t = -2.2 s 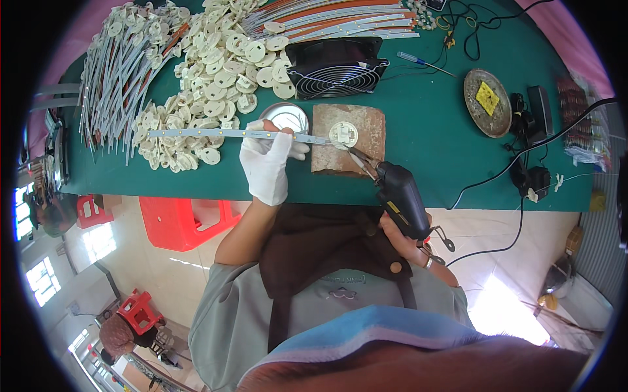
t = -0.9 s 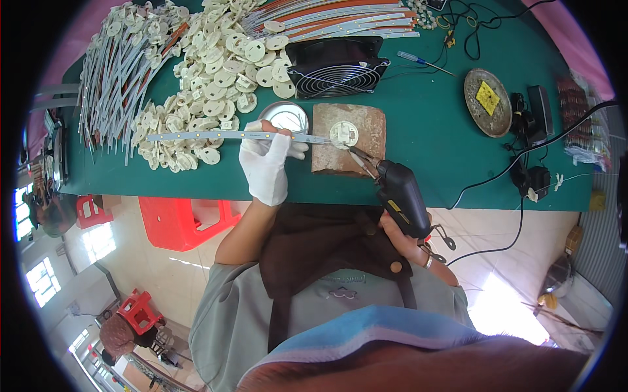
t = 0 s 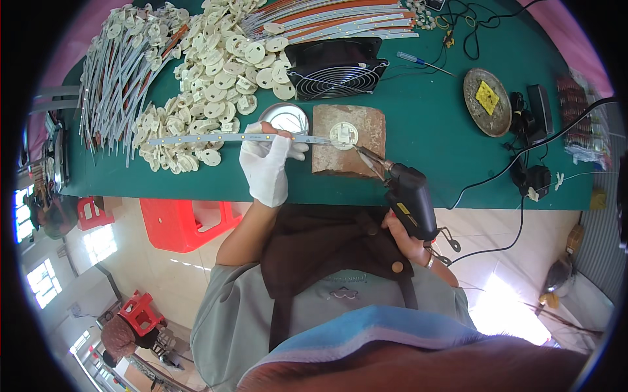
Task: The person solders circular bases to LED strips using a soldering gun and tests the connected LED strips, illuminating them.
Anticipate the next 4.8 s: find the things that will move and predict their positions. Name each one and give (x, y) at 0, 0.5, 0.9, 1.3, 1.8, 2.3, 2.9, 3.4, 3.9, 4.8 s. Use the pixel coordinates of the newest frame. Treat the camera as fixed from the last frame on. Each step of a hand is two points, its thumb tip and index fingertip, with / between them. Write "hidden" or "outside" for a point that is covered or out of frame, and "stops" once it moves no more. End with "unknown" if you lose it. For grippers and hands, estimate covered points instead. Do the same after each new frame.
black soldering gun: (410, 194) (422, 179) (434, 174) (429, 178) (425, 176) (423, 174) (416, 173) (420, 170) (411, 172) (417, 168)
long white LED strip: (240, 136) (235, 165) (265, 156) (242, 174) (240, 186) (252, 210) (246, 216) (241, 210) stops
left hand: (285, 133)/(274, 130) (311, 151)/(300, 142) (335, 143)/(326, 142) (315, 148)/(309, 139) (325, 160)/(320, 150) (329, 159)/(325, 149) (322, 156)/(324, 144) (327, 155)/(327, 144) (325, 156)/(320, 146) (328, 157)/(327, 147)
right hand: (382, 222)/(389, 206) (398, 205)/(395, 202) (407, 200)/(403, 196) (403, 202)/(401, 199) (402, 201)/(398, 198) (400, 200)/(397, 196) (395, 203)/(394, 198) (399, 202)/(397, 194) (395, 205)/(391, 206) (401, 200)/(395, 201)

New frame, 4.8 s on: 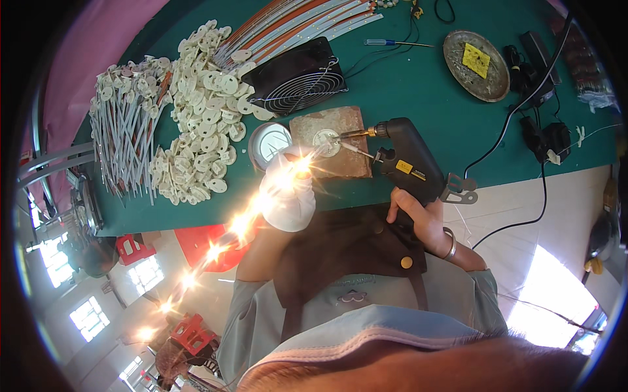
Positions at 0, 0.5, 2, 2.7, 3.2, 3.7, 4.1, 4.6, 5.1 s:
black soldering gun: (411, 156) (418, 148) (419, 146) (415, 146) (414, 146) (417, 145) (414, 146) (415, 147) (429, 139)
long white LED strip: (237, 229) (236, 229) (234, 222) (234, 221) (233, 220) (232, 219) (232, 219) (232, 218) (223, 200)
left hand: (309, 167)/(310, 156) (306, 166)/(310, 156) (303, 166)/(304, 154) (303, 168)/(298, 153) (301, 170)/(294, 152) (299, 169)/(295, 156) (299, 170)/(291, 159) (298, 170)/(292, 160) (292, 175)/(281, 155)
right hand: (400, 193)/(394, 195) (407, 189)/(399, 191) (409, 186)/(401, 188) (406, 187)/(401, 191) (405, 187)/(401, 192) (407, 187)/(401, 191) (405, 187)/(401, 191) (406, 187)/(401, 190) (398, 187)/(398, 164)

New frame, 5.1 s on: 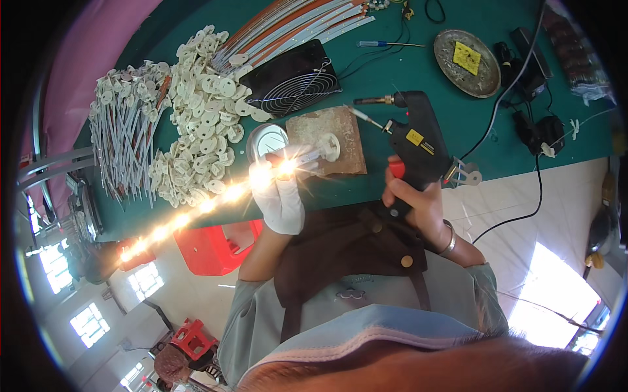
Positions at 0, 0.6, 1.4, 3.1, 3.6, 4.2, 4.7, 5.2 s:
black soldering gun: (421, 134) (416, 138) (433, 132) (429, 132) (426, 124) (426, 123) (425, 128) (425, 129)
long white LED strip: (222, 198) (248, 179) (127, 162) hidden hidden hidden hidden hidden
round cream plastic base: (329, 147) (361, 176) (172, 110) hidden hidden hidden hidden hidden
left hand: (289, 173)/(277, 154) (305, 191)/(310, 170) (162, 130)/(155, 118) (197, 123)/(190, 116) (195, 122)/(189, 117) (288, 145)/(288, 138) (295, 139)/(294, 136) (319, 162)/(312, 146)
right hand: (392, 182)/(392, 160) (368, 191)/(378, 158) (399, 172)/(405, 147) (402, 176)/(403, 153) (407, 166)/(404, 145) (403, 165)/(401, 145) (403, 169)/(399, 149) (402, 171)/(400, 149)

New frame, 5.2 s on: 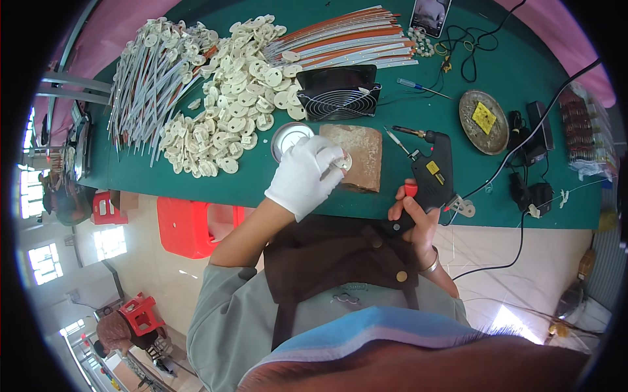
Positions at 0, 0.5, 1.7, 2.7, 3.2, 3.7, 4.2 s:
black soldering gun: (436, 169) (436, 169) (440, 173) (406, 202) (404, 200) stops
left hand: (337, 171)/(336, 155) (287, 147)/(289, 138) (334, 169)/(337, 162) (335, 165)/(335, 161) stops
right hand: (407, 199)/(409, 181) (407, 200)/(408, 182) (423, 204)/(413, 187) (380, 230)/(387, 219) (379, 229)/(387, 218) (378, 228)/(386, 216) (382, 226)/(393, 216)

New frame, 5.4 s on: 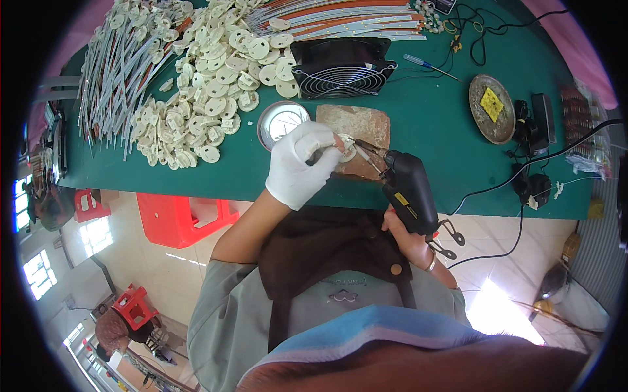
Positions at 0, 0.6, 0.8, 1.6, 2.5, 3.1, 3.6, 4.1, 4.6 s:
black soldering gun: (408, 185) (423, 180) (425, 175) (427, 171) (426, 171) (428, 170) (414, 173) stops
right hand: (386, 214)/(388, 212) (398, 210)/(398, 208) (400, 207)/(399, 205) (403, 203)/(401, 204) (403, 202)/(399, 205) (404, 203)/(399, 201) (395, 209)/(391, 208) stops

